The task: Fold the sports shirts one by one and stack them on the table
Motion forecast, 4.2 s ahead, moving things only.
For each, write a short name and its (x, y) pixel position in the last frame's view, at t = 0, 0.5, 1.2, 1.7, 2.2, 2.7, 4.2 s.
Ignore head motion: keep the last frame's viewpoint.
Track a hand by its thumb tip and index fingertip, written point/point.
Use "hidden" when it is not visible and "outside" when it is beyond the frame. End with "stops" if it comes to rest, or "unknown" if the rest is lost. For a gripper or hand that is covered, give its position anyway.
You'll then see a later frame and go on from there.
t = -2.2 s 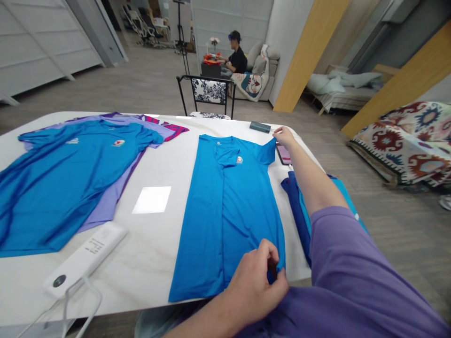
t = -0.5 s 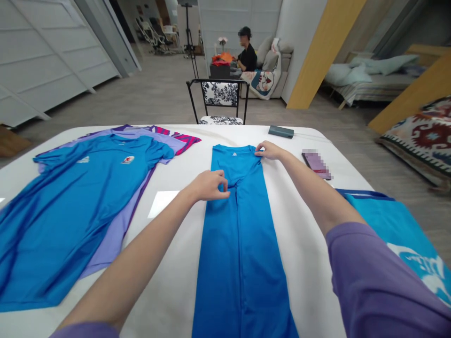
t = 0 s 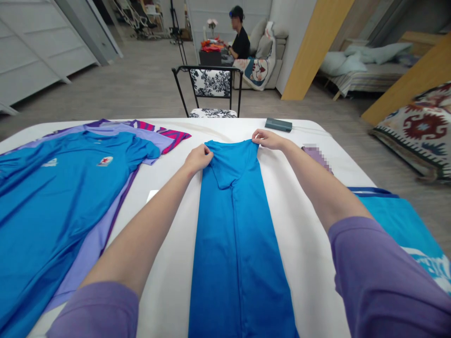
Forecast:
blue sports shirt: (236, 235) (238, 242) (238, 239) (240, 251) (246, 318) (242, 228) (441, 266)
left hand: (211, 156)/(210, 156) (231, 177)/(228, 163) outside outside unknown
right hand: (251, 143)/(252, 142) (247, 152)/(248, 149) outside outside unknown

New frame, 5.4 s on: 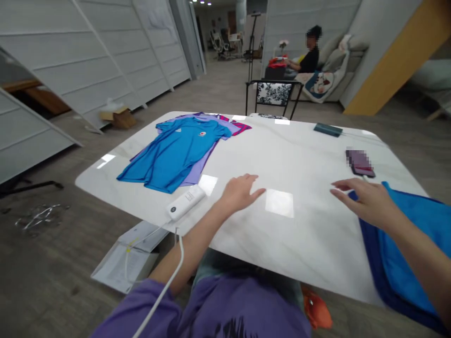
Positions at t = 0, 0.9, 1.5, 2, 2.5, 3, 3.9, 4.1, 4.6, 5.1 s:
blue sports shirt: (178, 150) (161, 146) (199, 152) (265, 181) (269, 186) (263, 196) (255, 191) (247, 190) (234, 191) (241, 184)
left hand: (263, 189)/(257, 178) (173, 170)/(173, 170) (238, 179)/(240, 181) (346, 258)/(348, 247) (231, 209)/(230, 191) (229, 228)/(229, 204) (229, 226)/(227, 202) (228, 225)/(226, 202) (227, 227)/(224, 202) (231, 219)/(226, 193)
right hand: (335, 192)/(336, 186) (224, 129)/(226, 130) (270, 121)/(269, 115) (340, 148)/(339, 144) (295, 219)/(299, 196) (306, 234)/(314, 208) (269, 154)/(275, 147) (221, 151)/(228, 144) (228, 145)/(229, 142) (231, 142)/(237, 133)

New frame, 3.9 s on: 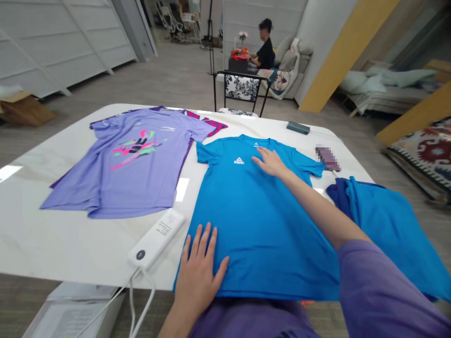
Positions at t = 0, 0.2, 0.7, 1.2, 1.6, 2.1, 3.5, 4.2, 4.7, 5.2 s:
blue sports shirt: (257, 216) (246, 215) (231, 220) (239, 211) (256, 212) (258, 210) (275, 242) (227, 221) (242, 219) (292, 217)
left hand: (224, 256)/(218, 229) (223, 256)/(217, 228) (223, 259)/(215, 230) (227, 250)/(217, 219) (228, 149)/(224, 144) (233, 147)/(226, 139) (208, 263)/(199, 239) (192, 267)/(188, 272) (223, 272)/(223, 278) (275, 298)/(270, 283)
right hand: (253, 158)/(257, 149) (197, 160)/(204, 149) (204, 151)/(204, 146) (208, 147)/(213, 135) (282, 152)/(289, 148) (279, 153)/(286, 145) (305, 253)/(312, 223) (188, 149)/(197, 144) (227, 122)/(228, 125) unknown

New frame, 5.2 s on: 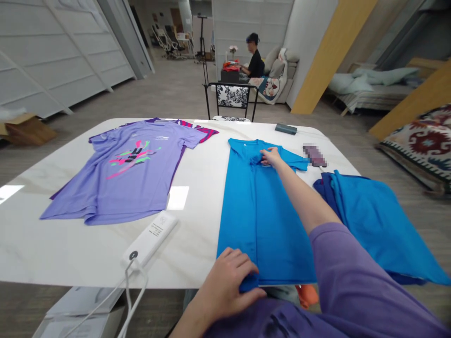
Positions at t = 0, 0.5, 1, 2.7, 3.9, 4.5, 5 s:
blue sports shirt: (268, 207) (271, 209) (272, 209) (253, 196) (271, 206) (265, 212) (261, 209)
left hand: (260, 287)/(256, 273) (242, 250)/(244, 224) (242, 250)/(244, 225) (241, 254)/(240, 219) (283, 267)/(283, 247) (340, 279)/(333, 276) (328, 266)/(330, 260)

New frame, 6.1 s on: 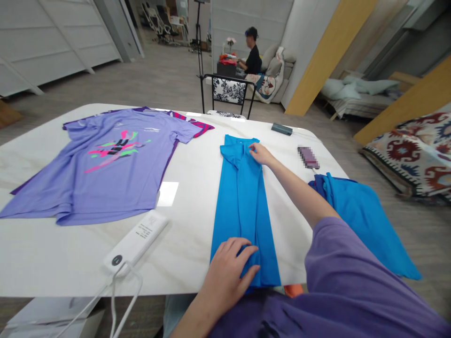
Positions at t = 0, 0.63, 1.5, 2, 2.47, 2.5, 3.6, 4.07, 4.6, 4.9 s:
blue sports shirt: (243, 207) (245, 201) (249, 204) (249, 212) (249, 215) (249, 214) (254, 218) (252, 218) (258, 262) (274, 289)
left hand: (254, 265)/(259, 251) (254, 263)/(261, 234) (255, 269)/(264, 234) (250, 290)/(250, 248) (243, 294)/(241, 269) (246, 291)/(242, 269) (241, 301)/(254, 274) (221, 291)/(243, 275) outside outside
right hand: (250, 151)/(248, 148) (255, 137)/(255, 139) (236, 163)/(238, 162) (247, 207)/(245, 188) (269, 295)/(265, 258) (270, 292)/(266, 260) (283, 297)/(275, 272) (275, 286)/(260, 276) outside outside

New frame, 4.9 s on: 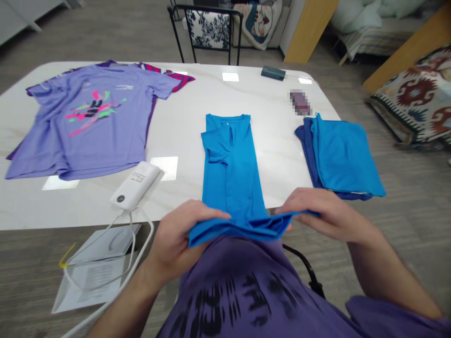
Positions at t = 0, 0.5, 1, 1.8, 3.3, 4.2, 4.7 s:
blue sports shirt: (233, 178) (230, 150) (230, 151) (321, 112) (320, 124) hidden hidden
lavender printed sports shirt: (88, 120) (88, 120) (88, 120) (88, 120) (88, 120) (82, 118) (74, 110)
left hand: (218, 229)/(227, 219) (219, 117)/(211, 106) (211, 117)/(199, 115) (343, 67)/(346, 53) (176, 140)/(168, 134) (101, 139)/(103, 142) (67, 109)/(71, 111)
right hand: (292, 219)/(275, 214) (237, 114)/(240, 104) (243, 115)/(255, 116) (416, 86)/(402, 79) (250, 119)/(250, 114) (157, 94)/(162, 92) (157, 77)/(160, 76)

